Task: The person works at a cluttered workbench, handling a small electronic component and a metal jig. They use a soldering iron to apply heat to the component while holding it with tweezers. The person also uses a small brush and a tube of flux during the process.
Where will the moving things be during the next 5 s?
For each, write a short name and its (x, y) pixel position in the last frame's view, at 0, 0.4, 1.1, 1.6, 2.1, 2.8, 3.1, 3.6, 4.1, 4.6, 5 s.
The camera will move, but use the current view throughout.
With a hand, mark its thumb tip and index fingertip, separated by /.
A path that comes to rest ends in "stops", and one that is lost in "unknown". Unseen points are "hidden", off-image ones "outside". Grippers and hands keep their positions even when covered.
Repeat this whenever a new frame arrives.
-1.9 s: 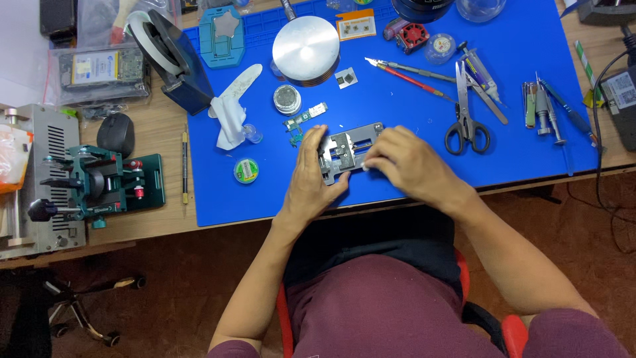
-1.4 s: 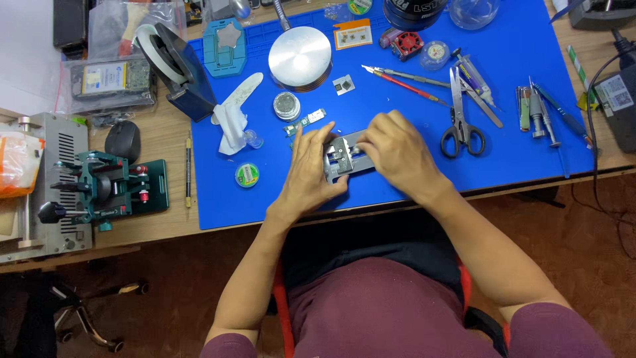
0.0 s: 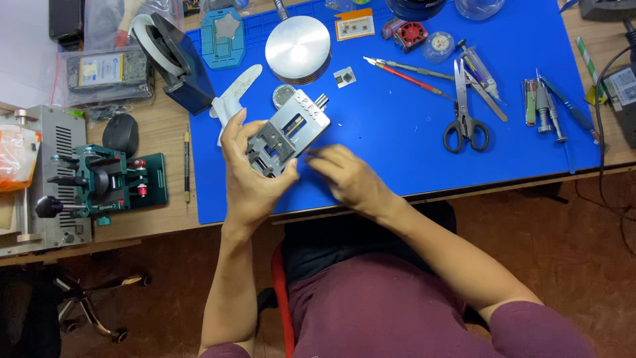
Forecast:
gray metal clamp jig: (285, 134) (274, 132) (263, 156) (295, 193) (236, 163) (285, 137) (332, 157) (365, 154) (362, 155) (351, 159) (350, 159)
left hand: (294, 163)/(243, 111) (285, 160)/(229, 109) (271, 184)/(221, 134) (296, 222)/(262, 165) (249, 190)/(201, 151) (291, 168)/(241, 108) (332, 187)/(299, 127) (356, 180)/(344, 127) (351, 179)/(337, 132) (339, 183)/(324, 134) (340, 183)/(325, 135)
right hand: (314, 170)/(306, 163) (290, 205)/(299, 165) (337, 162)/(343, 161) (306, 108)/(308, 107) (269, 210)/(282, 162) (293, 193)/(297, 156) (414, 100)/(411, 85) (347, 76)/(347, 72) (338, 82)/(343, 77) (350, 73)/(347, 70) (350, 76)/(349, 73)

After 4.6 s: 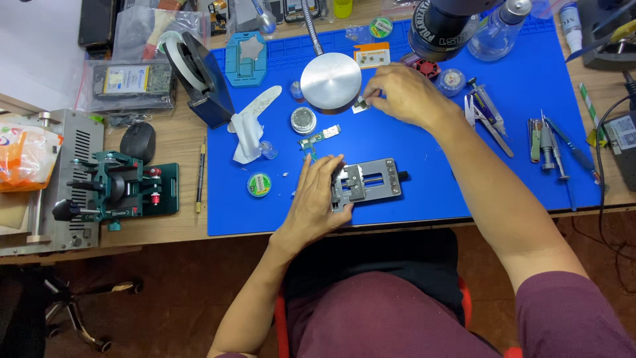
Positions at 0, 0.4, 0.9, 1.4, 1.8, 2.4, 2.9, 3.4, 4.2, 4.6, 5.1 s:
tiny dark square chip: hidden hidden (366, 112) (355, 141) (350, 140) (360, 131) (379, 133) stops
tiny shiny square chip: hidden hidden (366, 112) (353, 142) (348, 139) (347, 137) (361, 143) (360, 139) (361, 134) (367, 131) (367, 131)
left hand: (352, 205)/(342, 158) (352, 205)/(342, 158) (340, 208)/(335, 159) (352, 147)/(352, 131) (346, 143)/(343, 129) (345, 140)/(342, 128) (359, 148)/(361, 139) (360, 144)/(358, 130) (353, 143)/(352, 123) (325, 156)/(331, 143) (319, 172)/(325, 159)
right hand: (368, 101)/(365, 98) (367, 104)/(367, 101) (372, 112)/(372, 112) (360, 142)/(355, 138) (359, 145)/(355, 129) (366, 136)/(365, 129) (387, 135)/(383, 127) (389, 129)/(385, 124) (367, 137)/(367, 131) (382, 121)/(378, 117) (359, 104)/(353, 86)

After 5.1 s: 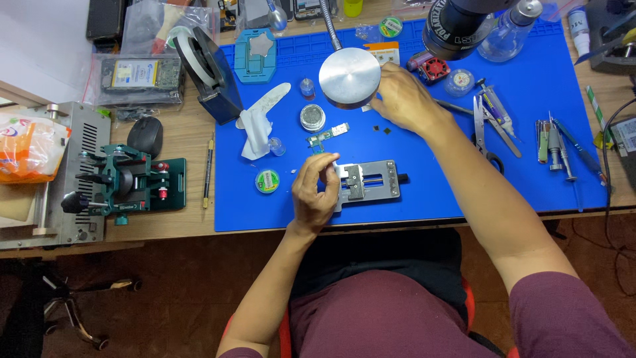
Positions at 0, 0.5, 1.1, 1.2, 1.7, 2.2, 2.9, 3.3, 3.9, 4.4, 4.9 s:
tiny gray square chip: hidden hidden (377, 135) (374, 143) (372, 150) (400, 166) (407, 165) (385, 177) (371, 168) (362, 164) (363, 163)
left hand: (330, 167)/(336, 155) (330, 166)/(336, 154) (366, 151)/(361, 130) (375, 154)/(371, 135) (370, 154)/(370, 140) (377, 199)/(367, 150) (346, 210)/(330, 173) (383, 186)/(383, 170) (370, 173)/(369, 164) (362, 168)/(361, 159) (364, 168)/(361, 160)
right hand: (369, 101)/(363, 83) (369, 108)/(353, 79) (381, 140)/(376, 113) (379, 148)/(373, 125) (379, 154)/(380, 143) (405, 170)/(403, 161) (409, 170)/(411, 163) (389, 181)/(391, 172) (402, 184)/(407, 167) (409, 174)/(406, 161) (401, 189)/(405, 156)

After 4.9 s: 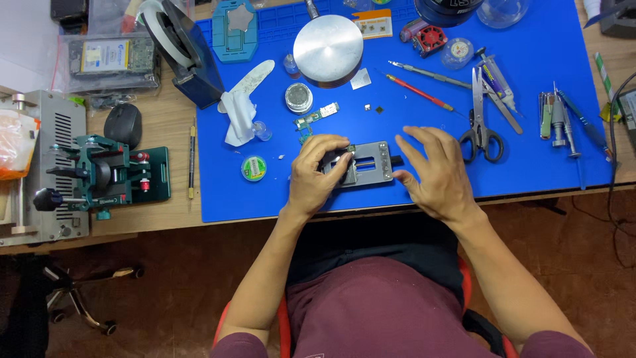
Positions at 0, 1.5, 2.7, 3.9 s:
tiny gray square chip: (351, 148) (355, 154) (374, 167) hidden
left hand: (352, 153)/(349, 144) (354, 158)/(351, 149) (372, 172)/(372, 161) (379, 169)/(380, 160)
right hand: (391, 174)/(396, 139) (383, 191)/(396, 139) (388, 194)/(402, 146) (395, 185)/(405, 147)

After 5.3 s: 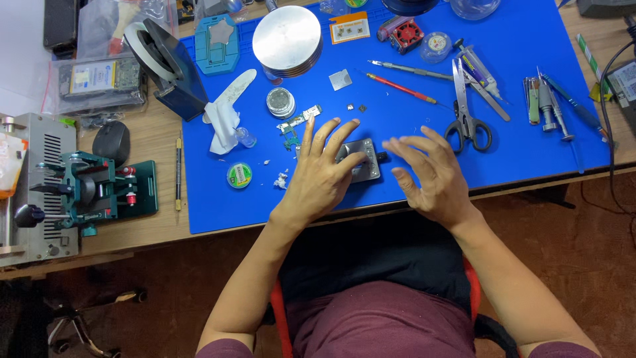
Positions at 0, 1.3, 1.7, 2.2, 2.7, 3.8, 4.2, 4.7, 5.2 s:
left hand: (353, 164)/(364, 156) (348, 165)/(364, 158) (348, 165)/(364, 158) (347, 166)/(364, 157) (346, 166)/(364, 158) (346, 168)/(364, 158) (346, 166)/(362, 159) (336, 154)/(349, 142) (354, 193)/(334, 136)
right hand: (392, 171)/(390, 140) (381, 181)/(388, 139) (374, 178)/(380, 134) (372, 180)/(374, 144) (376, 163)/(376, 140) (377, 161)/(378, 146) stops

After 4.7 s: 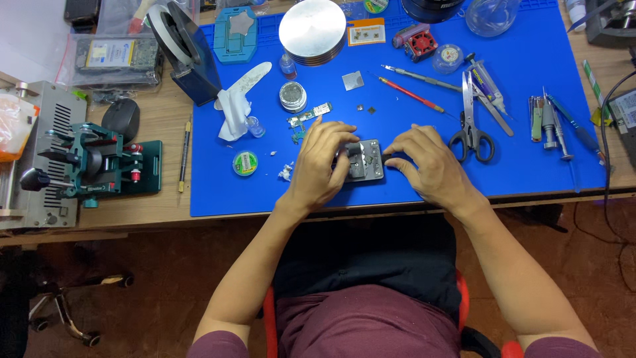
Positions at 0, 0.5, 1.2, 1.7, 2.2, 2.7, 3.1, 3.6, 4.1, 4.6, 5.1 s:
gray metal clamp jig: (348, 163) (347, 163) (332, 154) (331, 152) (335, 151) (335, 151) (336, 149) (331, 147) (326, 147) stops
silver precision knife: (424, 79) (424, 79) (424, 79) (424, 79) (424, 79) (424, 79) (424, 79) (404, 80) (354, 196) (346, 194) (316, 196)
left hand: (344, 150)/(358, 140) (358, 191)/(344, 132) (339, 173)/(331, 134) (360, 175)/(351, 149) (366, 172)/(360, 145) (342, 157)/(333, 134) (322, 141)/(315, 143) (310, 143)/(309, 139) (353, 183)/(358, 171) (351, 175)/(354, 163) (332, 172)/(337, 160)
right hand: (384, 161)/(387, 151) (383, 159)/(387, 150) (368, 148)/(371, 138) (368, 149)/(372, 138) (369, 148)/(372, 138) (370, 147)/(374, 138) (417, 110)/(409, 107) (411, 90)/(418, 87) (351, 208)/(358, 198) (376, 169)/(373, 164) (369, 172)/(370, 140)

